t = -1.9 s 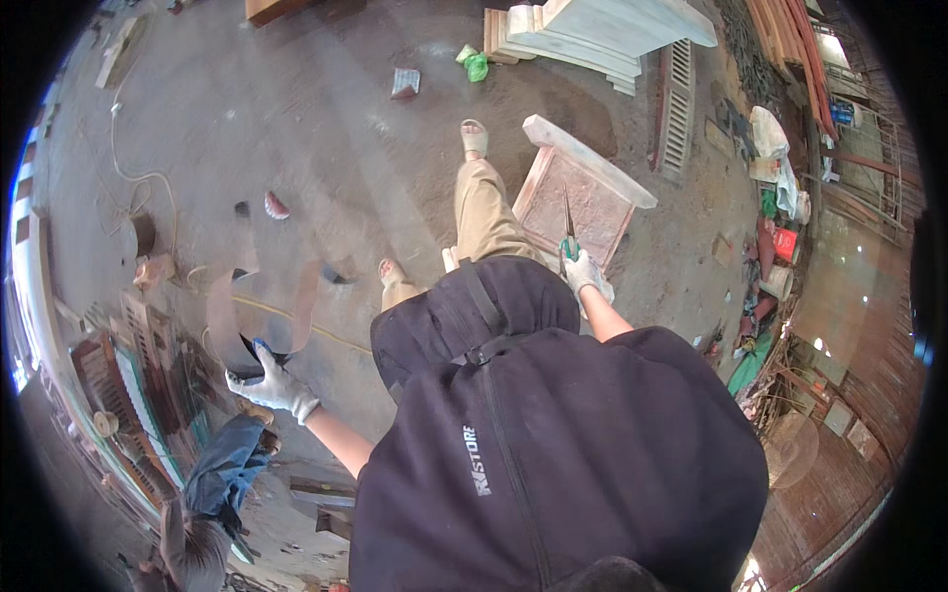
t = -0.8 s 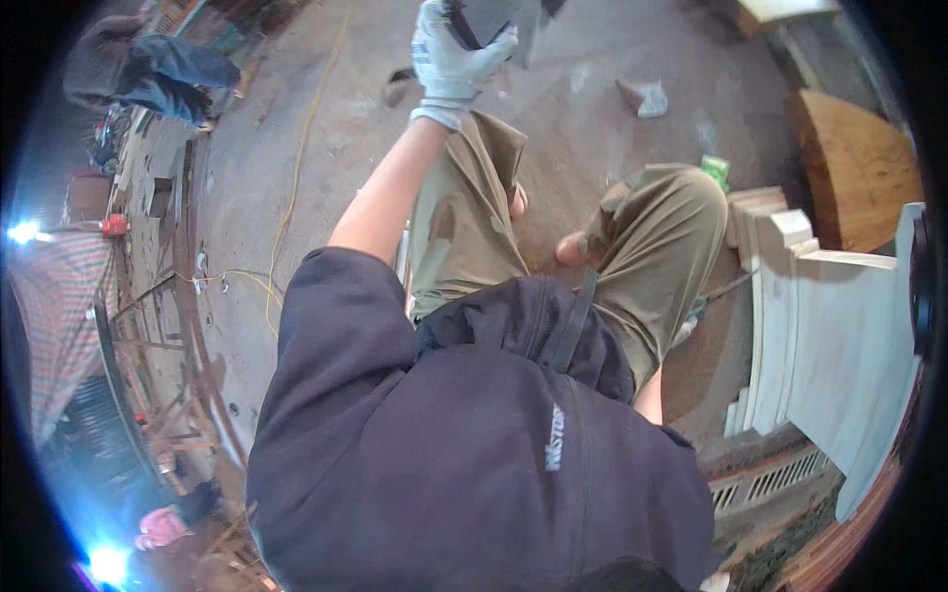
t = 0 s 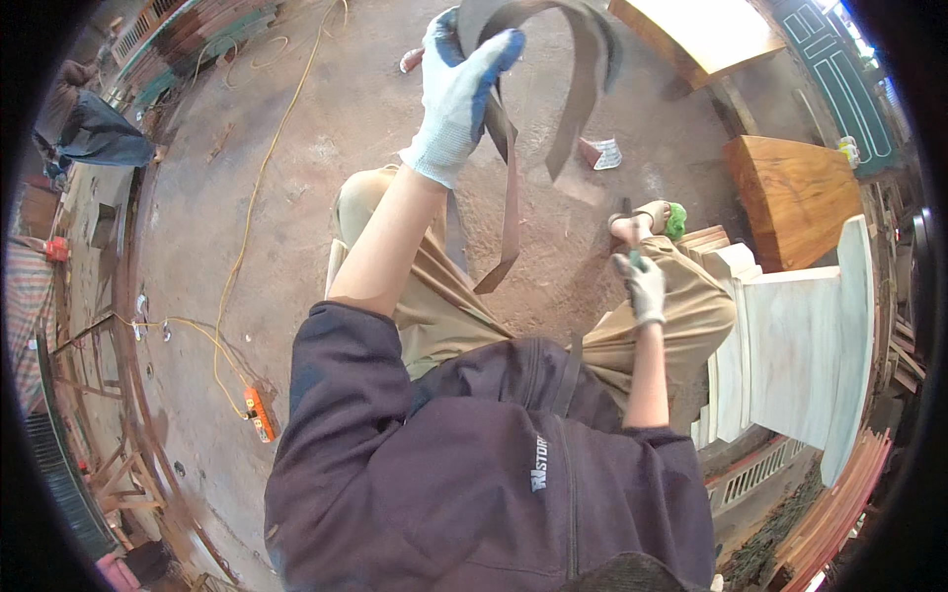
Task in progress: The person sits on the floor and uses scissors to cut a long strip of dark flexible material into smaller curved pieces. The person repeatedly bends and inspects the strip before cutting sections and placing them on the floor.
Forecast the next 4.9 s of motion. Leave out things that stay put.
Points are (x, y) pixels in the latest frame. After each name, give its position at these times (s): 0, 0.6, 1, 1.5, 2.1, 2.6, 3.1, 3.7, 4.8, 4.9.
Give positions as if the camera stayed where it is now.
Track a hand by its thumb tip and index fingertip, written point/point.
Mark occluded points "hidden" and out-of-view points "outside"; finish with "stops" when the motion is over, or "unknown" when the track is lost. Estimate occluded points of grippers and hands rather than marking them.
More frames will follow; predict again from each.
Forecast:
green-handled scissors: (633, 244) (559, 279) stops
long dark sandpaper strip: (541, 44) (575, 113) (618, 209) (620, 193) (502, 212) (520, 211) (523, 170) (576, 78) (480, 113) (475, 110)
short dark sandpaper strip: hidden hidden (491, 65) (504, 108) stops
left hand: (506, 34)/(480, 14) (584, 131)/(557, 94) (516, 63)/(492, 48) (613, 230)/(597, 176) (465, 155)/(490, 158) (502, 157)/(525, 171) (488, 132)/(504, 128) (572, 183)/(554, 97) (439, 12)/(474, 14) (445, 16)/(470, 23)
right hand: (618, 259)/(625, 269) (551, 197)/(582, 168) (605, 243)/(598, 235) (575, 262)/(583, 241) (509, 268)/(525, 244) (524, 267)/(536, 249) (537, 224)/(551, 202) (691, 88)/(633, 6) (533, 187)/(519, 155) (522, 193)/(512, 161)

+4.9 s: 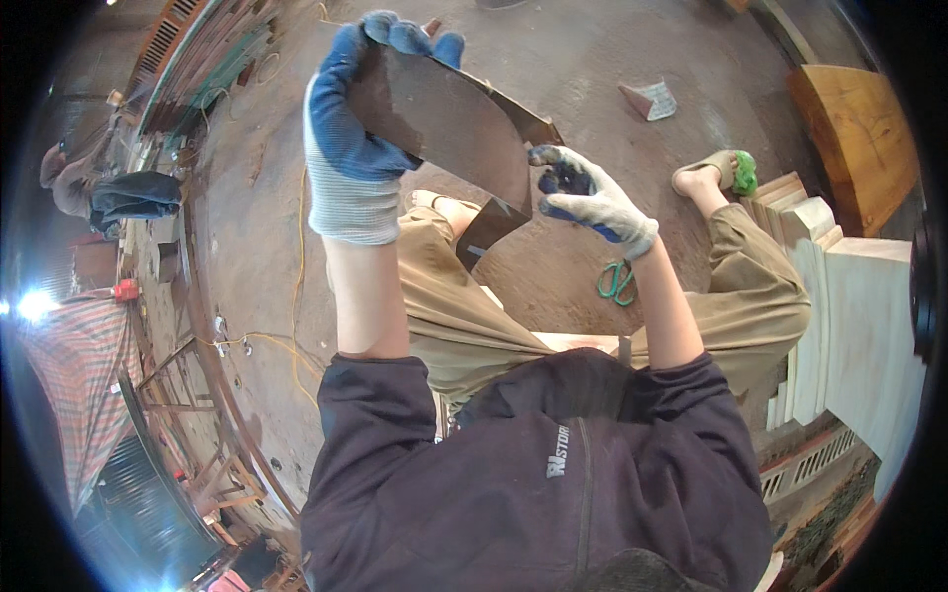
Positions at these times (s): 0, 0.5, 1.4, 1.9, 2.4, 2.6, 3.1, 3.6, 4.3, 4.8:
long dark sandpaper strip: (452, 126) (462, 136) (495, 215) (417, 222) (427, 209) (428, 149) (378, 203) (295, 290) (323, 179) (586, 157)
left hand: (351, 33)/(384, 30) (349, 56)/(370, 51) (232, 222)/(246, 202) (235, 237)/(239, 224) (233, 222)/(235, 215) (239, 206)/(253, 187) (219, 155)/(228, 119) (159, 214)/(162, 161) (145, 132)/(150, 106) (538, 191)/(539, 175)
right hand: (546, 204)/(532, 158) (578, 223)/(572, 215) (711, 235)/(709, 222) (717, 229)/(719, 223) (701, 218)/(706, 210) (646, 227)/(652, 205) (560, 212)/(561, 200) (492, 240)/(485, 203) (519, 269)/(519, 248) (589, 197)/(586, 192)

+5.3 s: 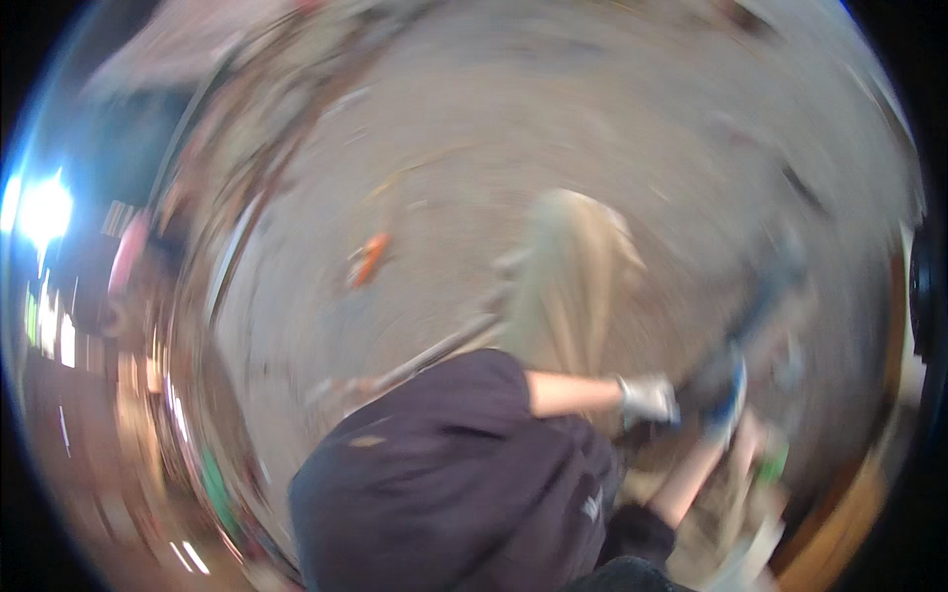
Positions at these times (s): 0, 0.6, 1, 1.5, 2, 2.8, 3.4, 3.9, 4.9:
long dark sandpaper strip: (733, 348) (749, 335) (743, 375) (721, 387) (728, 412) (742, 345) (726, 340) (720, 336) (702, 345)
left hand: (672, 415)/(660, 413) (693, 391)/(697, 377) (693, 387)/(708, 408) (683, 386)/(688, 410) (684, 392)/(682, 416) (687, 373)/(687, 389) (660, 382)/(666, 401) (654, 358)/(662, 384) (639, 342)/(650, 355)
right hand: (736, 369)/(727, 353) (716, 376)/(706, 367) (734, 378)/(730, 371) (740, 396)/(740, 384) (755, 425)/(756, 410) (694, 366)/(692, 359) (663, 397)/(654, 401) (646, 393)/(639, 395) (645, 385)/(639, 384)

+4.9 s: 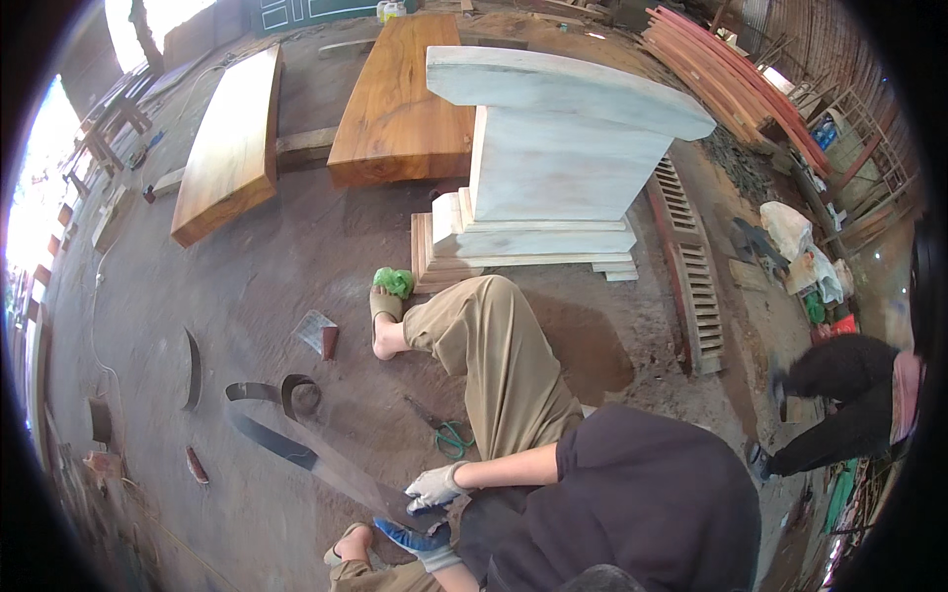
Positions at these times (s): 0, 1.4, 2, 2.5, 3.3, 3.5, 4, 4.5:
long dark sandpaper strip: (348, 477) (325, 492) (327, 492) (337, 485) (326, 492) (320, 477) (320, 459) (203, 503)
left hand: (390, 521)/(393, 499) (349, 534)/(358, 503) (344, 534)/(345, 513) (355, 521)/(362, 507) (340, 524)/(342, 497) (337, 508)/(340, 480) (328, 498)/(329, 479) (240, 499)/(255, 485)
right hand: (409, 513)/(416, 504) (401, 523)/(413, 525) (401, 522)/(408, 526) (420, 521)/(426, 517) (410, 519)/(423, 518) (396, 502)/(420, 508) (409, 500)/(426, 502) (403, 414)/(404, 416)

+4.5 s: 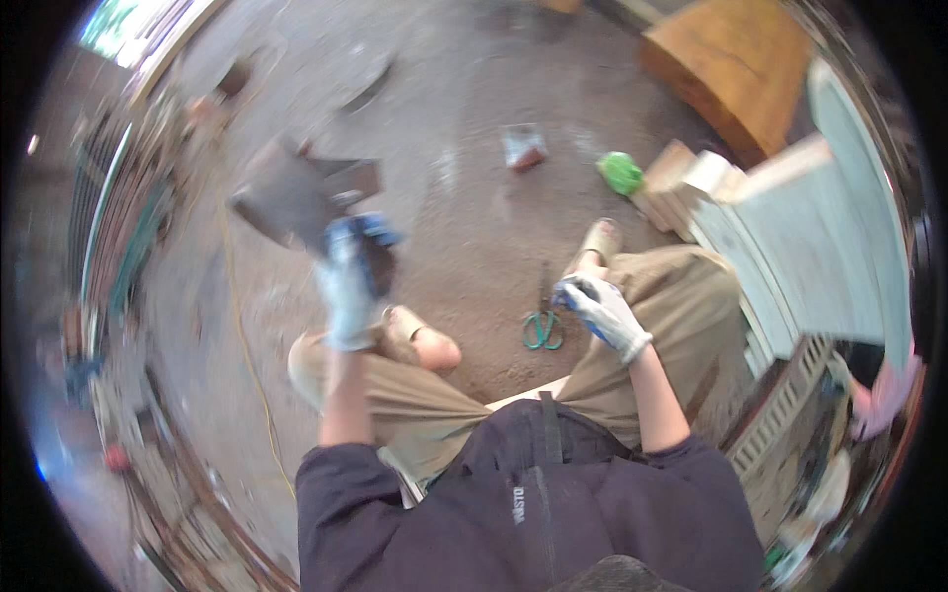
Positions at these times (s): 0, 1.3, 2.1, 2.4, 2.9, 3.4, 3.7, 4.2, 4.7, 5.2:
long dark sandpaper strip: (304, 200) (431, 283) (432, 279) (430, 281) (435, 277) (422, 283) (457, 289) (548, 308) (504, 256) (633, 240)
left hand: (349, 224)/(376, 223) (457, 293)/(488, 280) (450, 291)/(470, 277) (453, 289)/(475, 278) (486, 292)/(511, 286) (496, 292)/(522, 293) (463, 296)/(493, 280) (403, 282)/(430, 258) (296, 227)/(328, 191) (331, 201)/(339, 191)
right hand: (565, 289)/(558, 289) (538, 319)/(537, 324) (536, 322)/(538, 330) (530, 324)/(533, 313) (513, 341)/(516, 309) (522, 331)/(532, 302) (550, 328)/(551, 321) (753, 398)/(756, 380) (807, 377)/(809, 356) (811, 339)/(812, 324)

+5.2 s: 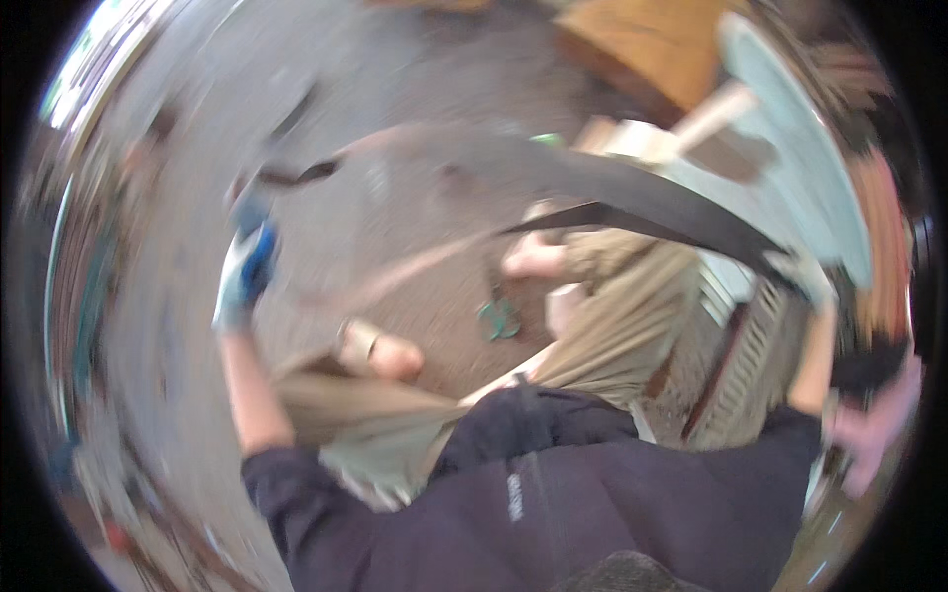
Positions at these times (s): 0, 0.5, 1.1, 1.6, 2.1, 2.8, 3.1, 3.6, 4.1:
long dark sandpaper strip: (548, 200) (481, 178) (469, 168) (370, 173) (275, 280) stops
left hand: (249, 241)/(255, 230) (228, 286)/(221, 271) (239, 284)/(221, 261) (287, 287)/(244, 262) (326, 292)/(310, 285) (142, 505)/(160, 504) (253, 549)/(270, 535) (186, 445)/(198, 434) (201, 456)/(229, 431)
right hand: (753, 251)/(749, 239) (717, 204)/(718, 189) (679, 179)/(679, 157) (519, 167)/(514, 139) (449, 175)/(448, 161) (137, 297)/(144, 291) (124, 301)/(130, 294) (123, 252)/(134, 244) (282, 142)/(300, 140)

